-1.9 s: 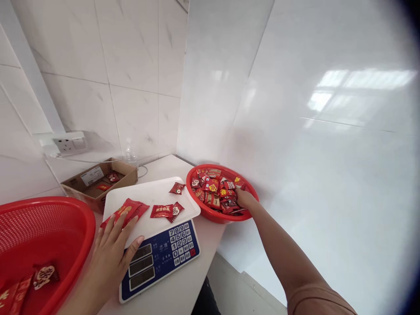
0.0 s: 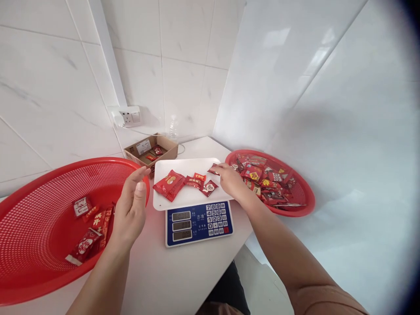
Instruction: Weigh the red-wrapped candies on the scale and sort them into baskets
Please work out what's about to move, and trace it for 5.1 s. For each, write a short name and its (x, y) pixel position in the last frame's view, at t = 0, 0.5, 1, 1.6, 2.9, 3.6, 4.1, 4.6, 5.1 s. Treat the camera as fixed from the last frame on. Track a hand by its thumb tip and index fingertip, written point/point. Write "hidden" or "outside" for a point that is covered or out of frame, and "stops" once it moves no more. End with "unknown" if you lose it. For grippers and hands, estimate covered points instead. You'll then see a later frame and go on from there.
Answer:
large red snack packet: (170, 185) (170, 185) (170, 185) (170, 185) (170, 185) (170, 185) (170, 185) (184, 189) (165, 185)
small dark red candy: (214, 169) (199, 171) stops
left hand: (141, 182)/(146, 168) (138, 182)/(143, 167) (136, 183)/(145, 168) (173, 198)/(172, 186) (179, 201)/(177, 191) unknown
right hand: (220, 177)/(206, 172) (231, 172)/(218, 165) (255, 188)/(248, 181) (257, 191)/(249, 183) (257, 191)/(249, 184) (257, 190)/(248, 183) stops

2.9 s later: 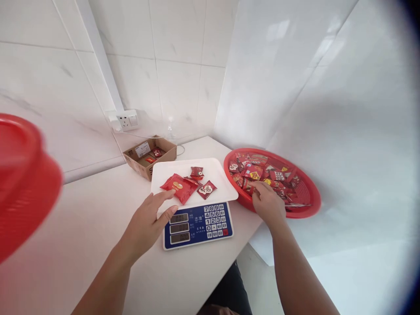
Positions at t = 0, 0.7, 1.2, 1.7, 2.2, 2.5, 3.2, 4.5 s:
large red snack packet: (178, 187) (178, 187) (178, 187) (178, 191) (160, 187) (104, 213) stops
long red candy packet: (192, 184) (192, 184) (192, 184) (192, 184) (192, 184) (192, 184) (192, 184) (177, 181)

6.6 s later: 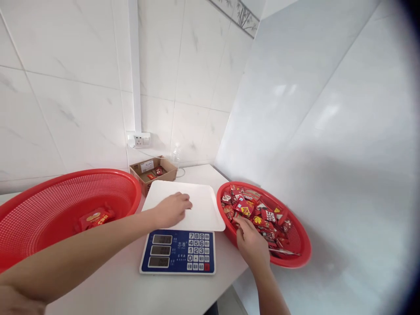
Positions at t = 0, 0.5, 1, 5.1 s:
left hand: (176, 208)/(185, 209) (117, 232)/(123, 226) (155, 245)/(157, 222) unknown
right hand: (243, 228)/(234, 219) (242, 228)/(233, 219) (241, 228)/(233, 218) (233, 210)/(229, 206)

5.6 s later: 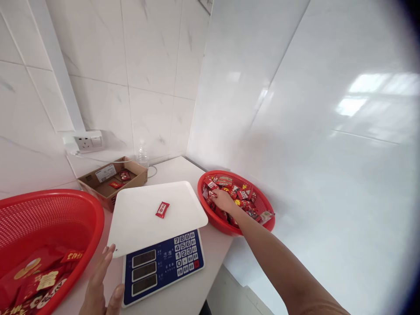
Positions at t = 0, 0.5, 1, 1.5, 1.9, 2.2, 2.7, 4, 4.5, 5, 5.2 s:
square red candy with white label: (213, 194) (188, 190) (171, 211) (171, 211) (171, 211) (171, 211) (175, 225) (155, 228) stops
red and yellow candy packet: hidden hidden hidden (219, 197) (207, 193) (176, 200) (157, 202) stops
orange-red candy packet: hidden hidden hidden hidden hidden hidden hidden hidden hidden (219, 187) (217, 199)
left hand: (119, 279)/(109, 250) (117, 276)/(110, 245) (111, 280)/(103, 249) (119, 276)/(114, 246) (122, 276)/(119, 245) (119, 277)/(117, 247) (119, 276)/(120, 247) (99, 272)/(103, 255) (103, 271)/(106, 255) (106, 268)/(107, 255) (107, 269)/(107, 256)
right hand: (212, 196)/(210, 196) (189, 190)/(188, 191) (208, 199)/(207, 186) (221, 197)/(217, 192) (207, 192)/(208, 181) (180, 208)/(172, 198) (174, 214)/(173, 199) (213, 212)/(207, 202) (209, 210)/(207, 207) (219, 191)/(217, 185) (220, 200)/(214, 195)

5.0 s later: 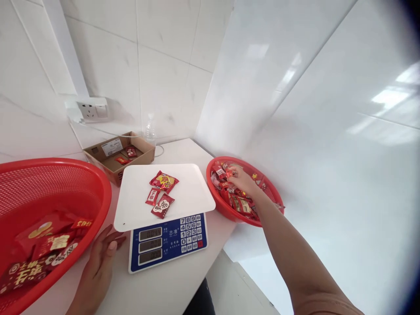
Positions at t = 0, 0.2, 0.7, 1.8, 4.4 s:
orange-red candy packet: (229, 173) (225, 185) (212, 173) (175, 195) (175, 195)
right hand: (230, 178)/(227, 171) (229, 186)/(222, 181) (209, 176)/(207, 172) (225, 207)/(225, 200) (225, 208)/(225, 199)

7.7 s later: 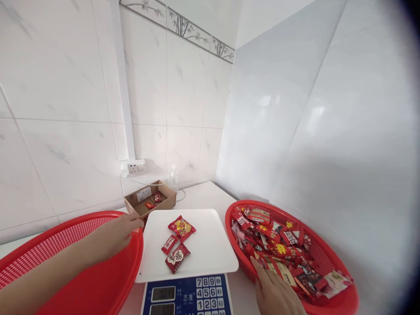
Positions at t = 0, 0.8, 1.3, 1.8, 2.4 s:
square red candy with white label: (177, 256) (188, 243) (156, 268) outside outside
red and yellow candy packet: (182, 228) (189, 222) hidden hidden (100, 288)
left hand: (131, 233)/(145, 232) (197, 250)/(196, 226) (179, 218)/(182, 211) (145, 243)/(152, 233) (121, 255)/(131, 257)

